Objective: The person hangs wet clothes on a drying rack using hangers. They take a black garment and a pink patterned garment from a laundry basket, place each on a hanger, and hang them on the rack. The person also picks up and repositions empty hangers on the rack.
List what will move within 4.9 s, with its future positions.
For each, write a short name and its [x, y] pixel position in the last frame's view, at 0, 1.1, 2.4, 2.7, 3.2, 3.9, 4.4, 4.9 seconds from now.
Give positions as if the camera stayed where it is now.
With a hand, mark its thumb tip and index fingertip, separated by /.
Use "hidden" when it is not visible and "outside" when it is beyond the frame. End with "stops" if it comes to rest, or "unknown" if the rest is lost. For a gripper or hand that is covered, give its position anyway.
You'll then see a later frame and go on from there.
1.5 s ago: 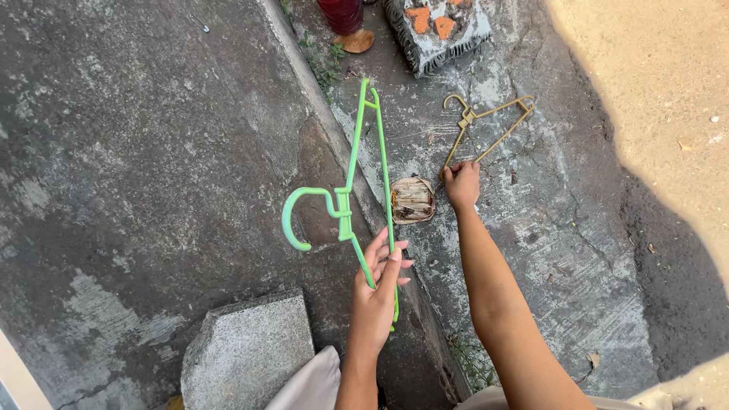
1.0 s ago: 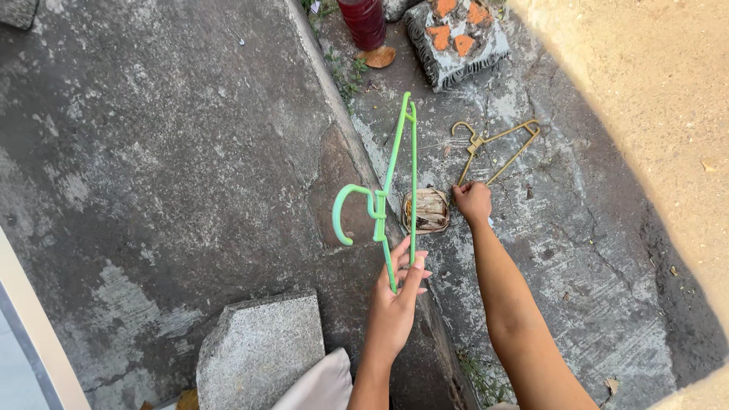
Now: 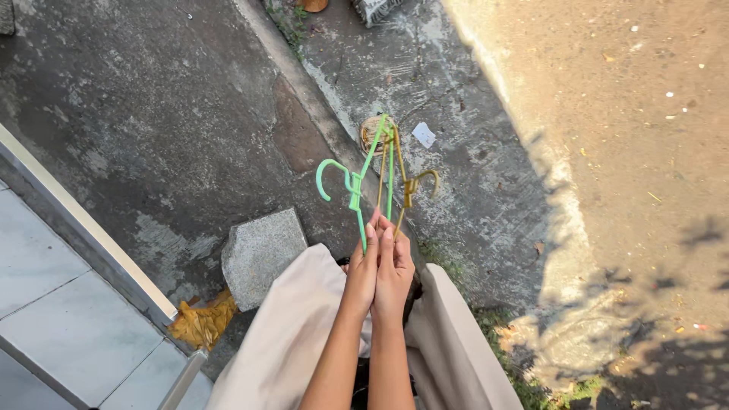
green plastic hanger: [374, 191] hidden outside outside outside outside hidden hidden
golden-brown plastic hanger: [395, 188] hidden outside outside outside outside hidden hidden

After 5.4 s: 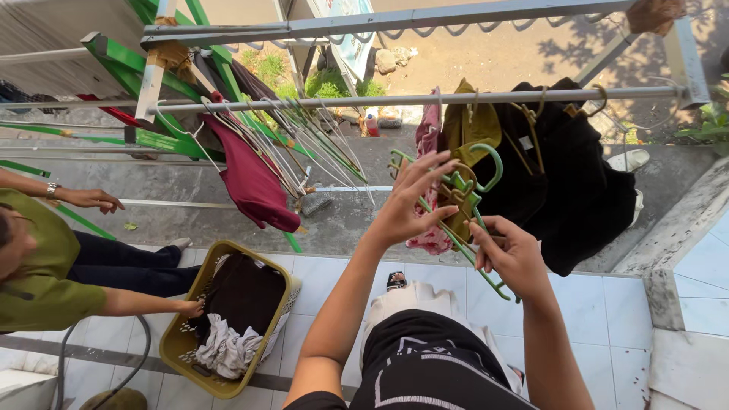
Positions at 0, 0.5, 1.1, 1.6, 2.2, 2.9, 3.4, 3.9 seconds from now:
green plastic hanger: [458, 219] [380, 155] [387, 161] [444, 193] outside outside outside outside
golden-brown plastic hanger: [450, 205] [368, 148] [358, 146] hidden hidden hidden hidden hidden
left hand: [452, 211]/[448, 165] [358, 164]/[355, 146] [362, 148]/[368, 141] [402, 186]/[367, 151] [651, 390]/[673, 370] outside outside outside
right hand: [476, 231]/[469, 228] [379, 157]/[381, 156] [388, 173]/[392, 166] [440, 229]/[448, 215] outside outside outside outside

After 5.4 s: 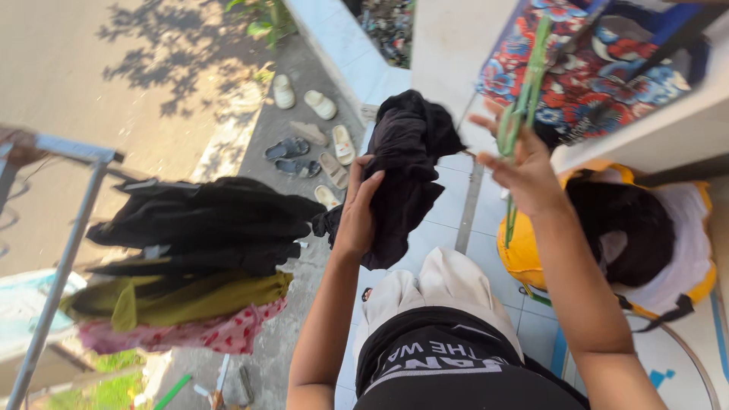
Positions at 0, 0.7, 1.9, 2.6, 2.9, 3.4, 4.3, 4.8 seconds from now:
green plastic hanger: [522, 120] [311, 197] [201, 200] [207, 288] [177, 297] [116, 308] [267, 333] outside
black garment: [399, 171] [267, 296] [224, 329] [290, 401] outside outside outside outside
left hand: [377, 175]/[379, 159] [214, 280]/[218, 270] outside outside outside outside outside outside
right hand: [479, 162]/[493, 107] [284, 278]/[287, 259] [203, 241]/[203, 232] [212, 329]/[205, 327] [176, 348]/[171, 349] [100, 381]/[84, 383] outside outside

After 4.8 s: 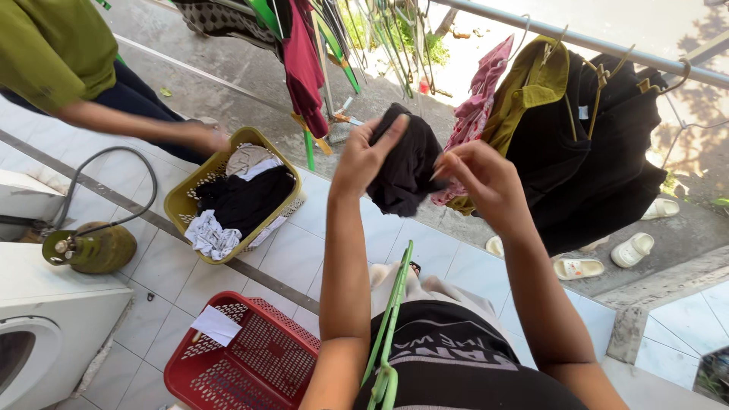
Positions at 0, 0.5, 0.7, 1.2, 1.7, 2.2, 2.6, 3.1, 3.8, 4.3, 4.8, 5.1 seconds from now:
black garment: [404, 162] [454, 202] [455, 198] [449, 196] [425, 205] [389, 172] [376, 181] [353, 165] [277, 183] [300, 187] [294, 181] [293, 160]
left hand: [408, 126]/[414, 130] [438, 181]/[443, 142] [419, 166]/[437, 138] [426, 184]/[443, 164] [428, 171]/[427, 150] [319, 140]/[324, 149] [306, 148]/[290, 158] [247, 102]/[265, 106] [262, 121]/[268, 135] [250, 166]/[217, 114] [294, 155]/[299, 134] [290, 152]/[285, 119]
right hand: [443, 169]/[442, 161] [474, 163]/[470, 150] [458, 184]/[464, 158] [465, 181]/[451, 163] [448, 173]/[432, 190] [469, 128]/[477, 121] [453, 123]/[460, 110] [458, 163]/[481, 162] [314, 180]/[323, 169] [330, 129]/[332, 130] [306, 157]/[305, 138] [313, 140]/[313, 120]

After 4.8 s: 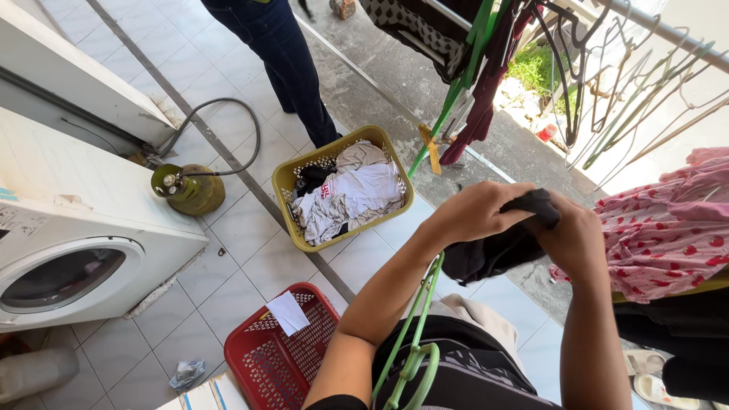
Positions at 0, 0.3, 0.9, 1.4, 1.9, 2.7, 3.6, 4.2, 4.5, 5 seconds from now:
green plastic hanger: [410, 342] [410, 342] [410, 342] [410, 342] [410, 342] [410, 342] [410, 342] [410, 342] [373, 350] [535, 192]
black garment: [501, 239] [505, 215] [488, 212] [486, 210] [456, 204] [264, 251] [408, 187] [387, 193] [381, 187] [365, 164]
left hand: [524, 217]/[533, 194] [511, 207]/[517, 169] [501, 228]/[504, 183] [488, 204]/[497, 184] [450, 182]/[461, 181] [272, 213]/[271, 198] [323, 174]/[317, 180] [383, 141]/[388, 158] [363, 138]/[370, 154] [362, 145]/[374, 144]
right hand: [524, 218]/[531, 197] [541, 202]/[549, 180] [530, 184]/[542, 172] [519, 175]/[528, 159] [488, 189]/[491, 154] [308, 224]/[302, 230] [521, 122]/[508, 122] [369, 367]/[343, 325] [380, 362]/[377, 343] [421, 204]/[444, 179]

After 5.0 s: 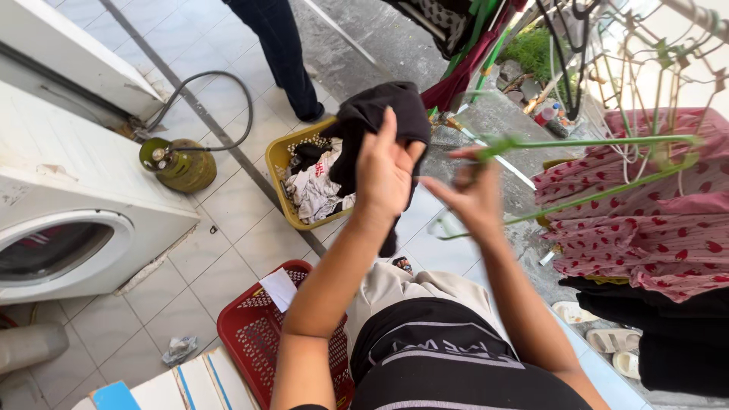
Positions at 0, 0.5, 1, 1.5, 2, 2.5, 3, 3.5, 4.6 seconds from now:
green plastic hanger: [547, 173] [507, 123] [531, 128] [596, 214] [461, 187] [486, 171] [510, 143] [518, 167] [554, 180]
black garment: [382, 137] [436, 201] [484, 203] [430, 192] [400, 172] [429, 183] [423, 198] [463, 193] [624, 235]
left hand: [380, 115]/[392, 115] [416, 185]/[396, 158] [461, 173]/[456, 176] [440, 124]/[447, 120] [454, 180]/[459, 148] [447, 159]/[438, 143] [439, 140]/[434, 129] [482, 157]/[480, 141] [570, 191]/[586, 170]
right hand: [438, 181]/[463, 155] [460, 143]/[463, 142] [531, 148]/[535, 137] [644, 205]/[631, 198] [491, 179]/[483, 176] [527, 150]/[528, 153] [446, 202]/[455, 166] [549, 179]/[548, 175] [716, 215]/[707, 205]

